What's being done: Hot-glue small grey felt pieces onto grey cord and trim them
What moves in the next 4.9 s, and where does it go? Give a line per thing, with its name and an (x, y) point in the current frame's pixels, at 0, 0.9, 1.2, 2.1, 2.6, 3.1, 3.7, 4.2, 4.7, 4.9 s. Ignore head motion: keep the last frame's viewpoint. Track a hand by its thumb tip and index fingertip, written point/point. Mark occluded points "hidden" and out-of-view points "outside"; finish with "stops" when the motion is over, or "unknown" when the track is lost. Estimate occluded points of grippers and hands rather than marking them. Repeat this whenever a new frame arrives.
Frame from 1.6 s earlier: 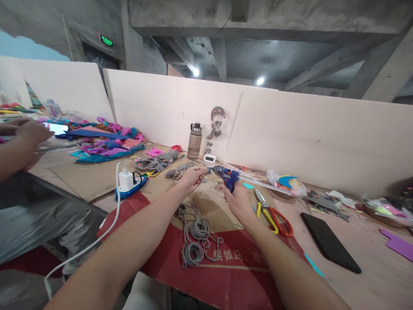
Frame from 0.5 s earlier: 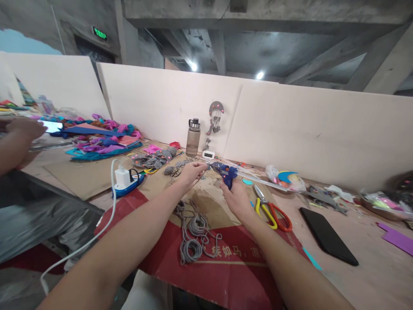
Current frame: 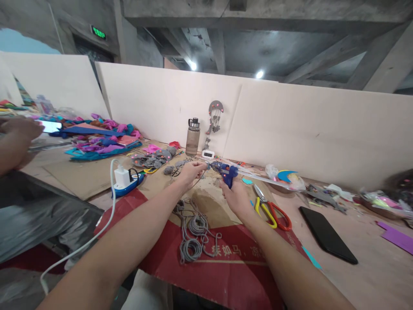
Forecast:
blue hot glue gun: (226, 172) (226, 190) (226, 190) (226, 190) (226, 190) (226, 190) (226, 190) (226, 190) (226, 190) (223, 187)
small grey felt piece: (208, 165) (218, 170) (218, 170) (221, 173) (222, 176) (221, 179) (218, 174) (195, 152) (192, 150) (199, 154)
thin grey cord: (188, 204) (193, 205) (194, 206) (194, 207) (194, 207) (194, 207) (192, 206) (180, 201) (180, 197) (184, 195)
left hand: (208, 166)/(205, 169) (216, 170)/(218, 170) (217, 171)/(218, 171) (220, 173)/(221, 174) (221, 176)/(223, 177) (221, 181)/(222, 181) (216, 172)/(216, 174) (194, 152)/(193, 152) (190, 149)/(190, 150) (199, 154)/(197, 154)
right hand: (223, 181)/(222, 178) (226, 173)/(226, 176) (220, 177)/(223, 174) (226, 172)/(226, 177) (226, 174)/(226, 177) (224, 180)/(224, 180) (223, 179)/(220, 182) (209, 191)/(203, 190) (222, 182)/(220, 185) (225, 194)/(227, 191)

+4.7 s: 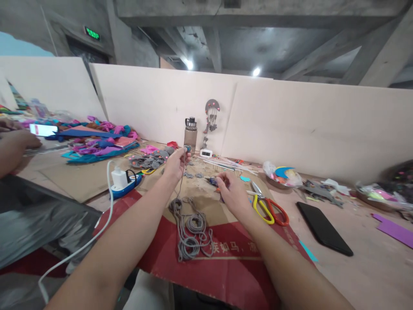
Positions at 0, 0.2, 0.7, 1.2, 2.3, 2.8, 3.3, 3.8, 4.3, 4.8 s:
blue hot glue gun: (216, 183) (221, 185) hidden hidden (222, 168) (221, 168) (222, 168) (221, 168) (221, 169) (227, 167)
small grey felt piece: (188, 149) (196, 153) (199, 158) (200, 159) (202, 161) (203, 162) (202, 161) (202, 161) (203, 162) (200, 160)
thin grey cord: (178, 196) (182, 195) (187, 194) (188, 195) (189, 196) (190, 195) (190, 194) (189, 194) (190, 194) (187, 195)
left hand: (187, 149)/(187, 149) (195, 153)/(194, 153) (200, 156)/(197, 159) (201, 158)/(198, 160) (205, 160)/(202, 163) (206, 161)/(203, 164) (203, 159)/(200, 162) (205, 161)/(202, 163) (205, 161)/(202, 164) (201, 158)/(198, 161)
right hand: (219, 180)/(217, 183) (223, 192)/(225, 189) unknown

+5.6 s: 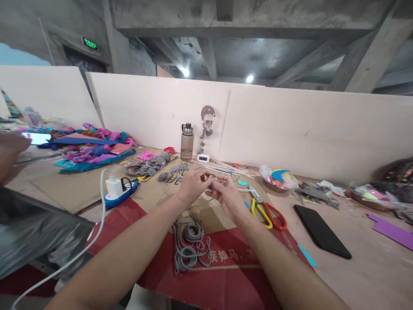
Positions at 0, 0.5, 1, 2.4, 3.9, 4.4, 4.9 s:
left hand: (209, 177)/(211, 177) (212, 176)/(212, 179) (212, 176)/(212, 179) (217, 183)/(217, 184) (219, 179)/(215, 181) (219, 180)/(217, 181) (213, 175)/(210, 177)

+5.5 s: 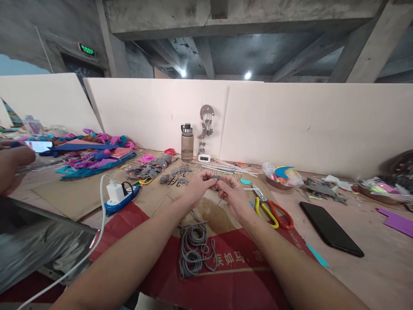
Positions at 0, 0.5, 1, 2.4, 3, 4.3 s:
blue hot glue gun: (225, 193) (225, 193) (225, 193) (227, 181) hidden hidden
small grey felt piece: (217, 179) (220, 181) (218, 178) (206, 170) (215, 180) (207, 169)
thin grey cord: (193, 214) (193, 214) (193, 214) (196, 205) (193, 213) (190, 211)
left hand: (219, 180)/(215, 179) (222, 183)/(222, 182) (218, 178)/(215, 180) (208, 172)/(204, 174) (218, 180)/(214, 181) (206, 169)/(206, 172)
right hand: (219, 181)/(221, 179) (223, 179)/(224, 183) (220, 180)/(221, 180) (232, 190)/(233, 186) (217, 182)/(219, 180) (213, 188)/(211, 194)

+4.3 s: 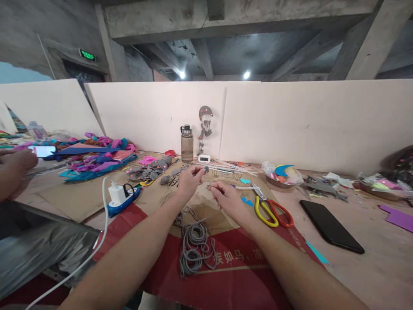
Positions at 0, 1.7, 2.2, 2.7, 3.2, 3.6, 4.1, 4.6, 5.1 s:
blue hot glue gun: hidden hidden (221, 171) (218, 171) (219, 172) (219, 172) (223, 182) (224, 184) (224, 186)
small grey felt piece: (206, 170) (199, 164) (200, 165) (200, 165) (201, 166) (201, 166) (201, 166) (215, 175) (215, 177)
thin grey cord: (190, 211) (190, 201) (191, 201) (190, 201) (190, 202) (191, 202) (189, 204) (192, 216) (194, 214)
left hand: (205, 169)/(205, 172) (200, 165)/(198, 170) (200, 165)/(199, 170) (200, 166)/(200, 171) (201, 167)/(200, 171) (202, 167)/(200, 172) (201, 167)/(201, 169) (213, 178)/(214, 177) (217, 177)/(214, 178)

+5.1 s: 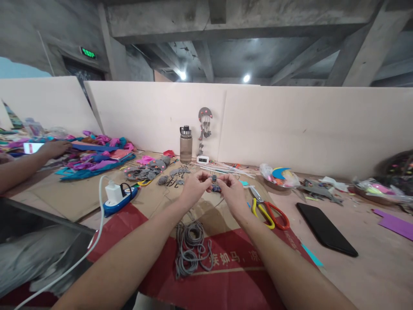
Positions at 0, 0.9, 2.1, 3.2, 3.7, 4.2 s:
small grey felt piece: (214, 178) (215, 181) (226, 180) hidden (218, 185) (217, 187)
left hand: (215, 179)/(212, 180) (215, 182)/(214, 183) (215, 183)/(214, 181) (206, 179)/(206, 188) (212, 185)/(214, 184) (215, 192)/(215, 192)
right hand: (218, 180)/(219, 181) (218, 180)/(220, 182) (229, 181)/(236, 185) unknown

